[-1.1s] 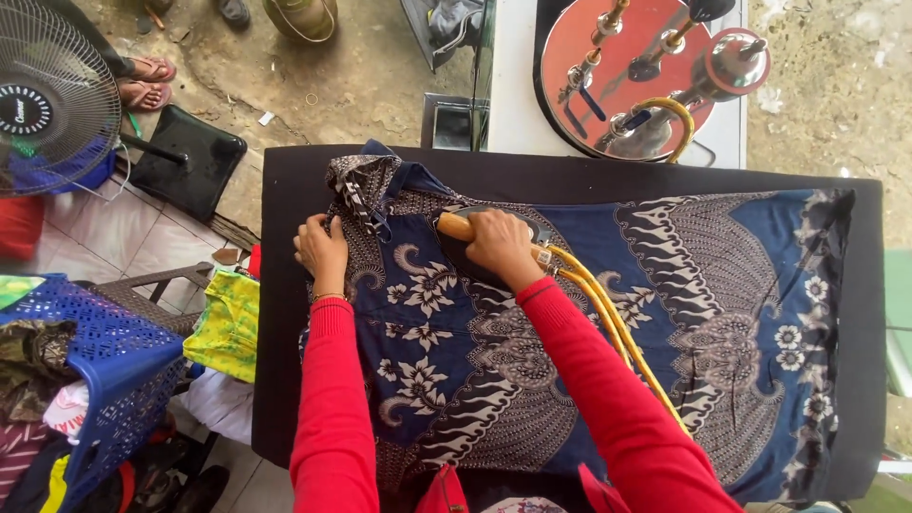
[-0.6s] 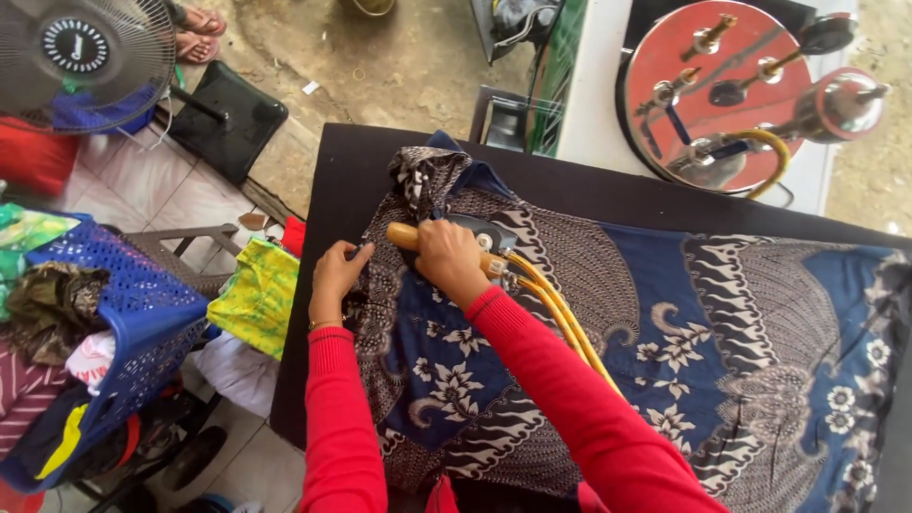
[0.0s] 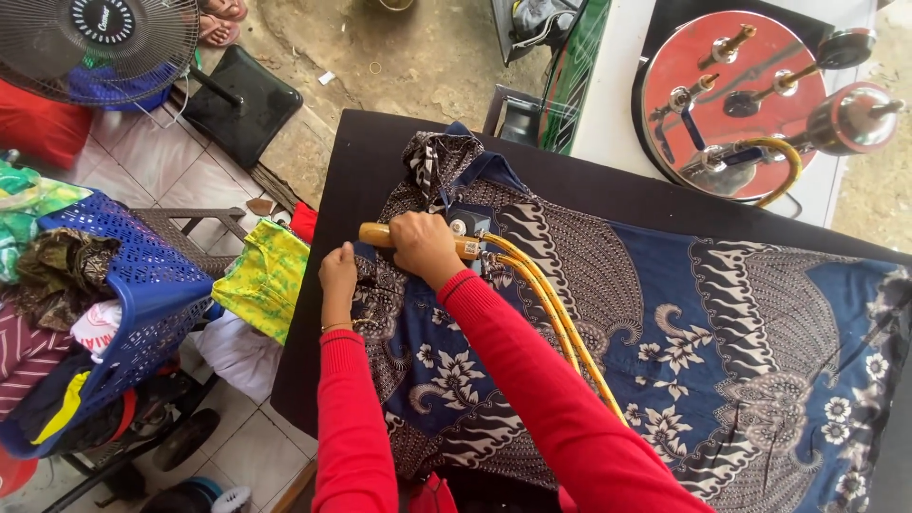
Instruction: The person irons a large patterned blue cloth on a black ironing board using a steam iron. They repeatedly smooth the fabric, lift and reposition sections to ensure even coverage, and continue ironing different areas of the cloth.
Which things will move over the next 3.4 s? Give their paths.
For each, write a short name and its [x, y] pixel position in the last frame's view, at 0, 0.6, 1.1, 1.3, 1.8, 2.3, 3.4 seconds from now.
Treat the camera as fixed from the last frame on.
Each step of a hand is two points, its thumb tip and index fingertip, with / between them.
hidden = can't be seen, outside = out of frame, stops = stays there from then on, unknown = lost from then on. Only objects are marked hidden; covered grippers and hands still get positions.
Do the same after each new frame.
steam iron with wooden handle: [433, 239] [501, 297] [598, 236] [598, 279] [694, 318] [659, 311] [724, 341]
blue patterned batik garment: [606, 363] [617, 363] [615, 364] [609, 362] [608, 355] [601, 356] [629, 361]
left hand: [349, 243]/[357, 257] [359, 256]/[365, 262] [358, 253]/[364, 259] [361, 250]/[364, 256] [361, 246]/[365, 252] [361, 248]/[363, 252] [452, 342]/[441, 329]
right hand: [408, 247]/[406, 239] [485, 323]/[485, 311] [598, 221]/[603, 216] [591, 277]/[596, 267] [704, 311]/[706, 308] [658, 300]/[659, 292] [735, 332]/[730, 328]

